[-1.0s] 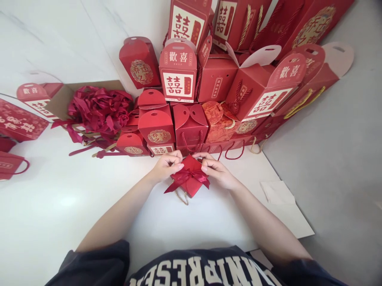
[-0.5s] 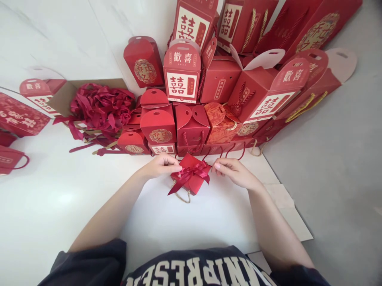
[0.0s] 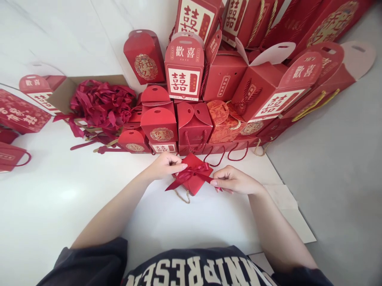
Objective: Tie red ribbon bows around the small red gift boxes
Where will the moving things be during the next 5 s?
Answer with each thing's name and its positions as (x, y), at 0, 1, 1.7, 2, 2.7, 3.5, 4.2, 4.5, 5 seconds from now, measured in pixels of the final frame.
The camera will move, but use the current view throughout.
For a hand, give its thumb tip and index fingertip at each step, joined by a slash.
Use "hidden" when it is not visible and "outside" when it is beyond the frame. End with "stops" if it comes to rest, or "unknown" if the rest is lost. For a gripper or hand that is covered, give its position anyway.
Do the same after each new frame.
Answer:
small red gift box with gold handle: (193, 176) (193, 173) (193, 173) (196, 179) (194, 179) (193, 179) (196, 181) stops
red ribbon bow: (191, 173) (193, 173) (189, 171) (190, 173) (188, 176) (188, 176) (199, 176) (201, 172) (201, 174)
left hand: (187, 166)/(170, 171) (195, 172)/(174, 171) (195, 173)/(176, 172) (194, 184)/(175, 176) (189, 185)/(175, 177) (183, 187)/(174, 174) (195, 174)/(180, 175) (199, 179)/(180, 177) (198, 175)/(178, 180)
right hand: (212, 183)/(220, 192) (182, 197)/(180, 187) (187, 194)/(182, 190) (206, 157)/(197, 159) (202, 169)/(208, 177) (203, 170)/(209, 177) (207, 172)/(210, 179) (204, 159)/(202, 169) (217, 184)/(222, 188)

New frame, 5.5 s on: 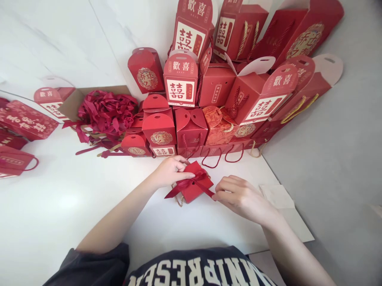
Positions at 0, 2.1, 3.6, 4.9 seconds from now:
small red gift box with gold handle: (194, 182) outside stops
small red gift box with red cord handles: (135, 145) (135, 145) (181, 171) (191, 175)
left hand: (195, 175)/(176, 177) (114, 143)/(109, 136) (192, 188)/(194, 188) unknown
right hand: (218, 195)/(216, 201) (211, 184)/(210, 187) (193, 171)/(192, 174) (201, 180)/(196, 178)

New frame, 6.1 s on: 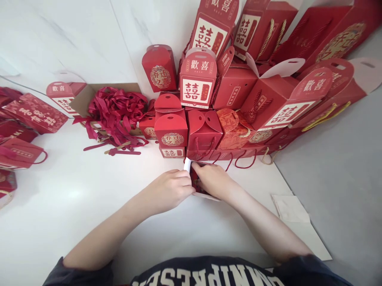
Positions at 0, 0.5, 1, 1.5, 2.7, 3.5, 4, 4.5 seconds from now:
small red gift box with red cord handles: (201, 180) (204, 186) (206, 187) (206, 183) (201, 175) (190, 174) stops
long red satin ribbon: hidden hidden hidden hidden hidden (111, 144) (129, 135) (190, 181)
left hand: (192, 190)/(193, 194) (192, 194)/(191, 198) (193, 192)/(191, 196) (192, 194)/(195, 199) (189, 170)/(191, 166) (123, 139)/(123, 139) (133, 139)/(133, 117) (188, 153)/(186, 143)
right hand: (202, 177)/(196, 172) (205, 177)/(205, 183) (206, 181)/(206, 184) (219, 178)/(216, 184) (209, 169)/(208, 163) (206, 168)/(205, 168) (207, 162)/(203, 164) (190, 201)/(186, 203)

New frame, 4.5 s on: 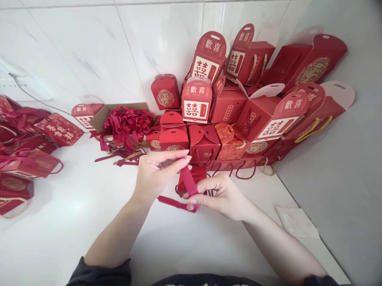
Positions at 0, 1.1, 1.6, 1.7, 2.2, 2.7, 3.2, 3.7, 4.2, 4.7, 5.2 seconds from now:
small red gift box with red cord handles: (192, 181) (192, 181) (191, 183) (191, 182) (193, 184) (193, 184) (194, 185) (194, 185) (193, 188) stops
long red satin ribbon: (190, 187) (202, 190) (203, 209) (201, 211) (200, 211) (199, 209) (201, 204) (199, 201) (197, 198) (197, 198) (199, 193)
left hand: (189, 162)/(187, 153) (205, 186)/(199, 149) (183, 175)/(189, 179) (184, 174)/(190, 178) (192, 175)/(194, 177) (196, 180)/(198, 181) (195, 171)/(198, 169) (186, 169)/(193, 167) (188, 169)/(187, 173) (191, 167)/(189, 174) (169, 143)/(169, 147)
right hand: (190, 204)/(187, 207) (208, 174)/(204, 182) (204, 191)/(204, 205) (199, 197)/(199, 211) (202, 201)/(201, 217) (200, 199)/(198, 212) (207, 192)/(202, 189) (209, 176)/(202, 180) (195, 174)/(190, 178) (194, 171)/(188, 175) (217, 188)/(215, 202)

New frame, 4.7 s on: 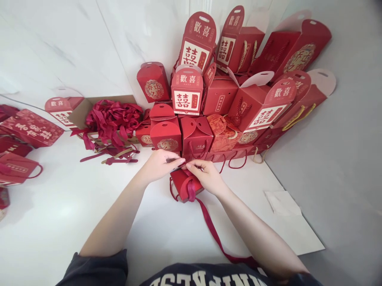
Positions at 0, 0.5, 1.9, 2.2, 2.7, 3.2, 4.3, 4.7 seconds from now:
long red satin ribbon: (192, 191) (194, 186) (191, 170) (195, 172) (196, 171) (188, 175) (195, 170) (204, 165)
left hand: (185, 160)/(183, 168) (160, 137)/(160, 141) (181, 169)/(178, 161) (185, 172)/(177, 172) (184, 170)/(175, 173) (182, 179)/(170, 179) (178, 170)/(170, 177) (176, 169)/(173, 177)
right hand: (188, 165)/(182, 169) (211, 179)/(209, 193) (207, 179)/(200, 171) (208, 173)/(201, 172) (204, 172)/(207, 177) (204, 170)/(208, 178) (219, 164)/(228, 173) (231, 146)/(236, 148)

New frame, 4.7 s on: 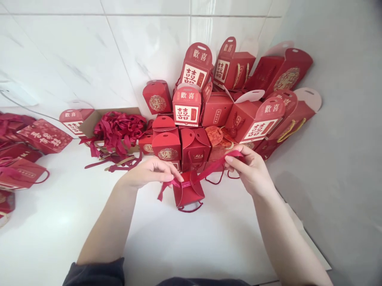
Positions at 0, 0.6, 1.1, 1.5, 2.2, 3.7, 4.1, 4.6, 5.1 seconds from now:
small red gift box with red cord handles: (188, 190) (190, 190) (190, 190) (190, 190) (190, 190) (190, 190) (192, 190) (194, 192) (195, 193)
long red satin ribbon: (202, 175) (203, 161) (191, 150) (189, 153) (191, 156) (200, 153) (215, 158) (206, 155) (197, 156)
left hand: (175, 177)/(172, 186) (192, 147)/(190, 136) (193, 146)/(190, 146) (191, 144)/(184, 142) (196, 145)/(190, 147) (198, 156)/(197, 149) (191, 188)/(201, 173) (192, 194)/(194, 182) (193, 188)/(197, 187)
right hand: (227, 157)/(232, 159) (216, 140)/(214, 137) (195, 151)/(194, 151) (193, 152)/(193, 149) (200, 146)/(199, 149) (207, 144)/(207, 148) (232, 144)/(234, 149) (218, 136)/(216, 142) (202, 138)/(205, 144)

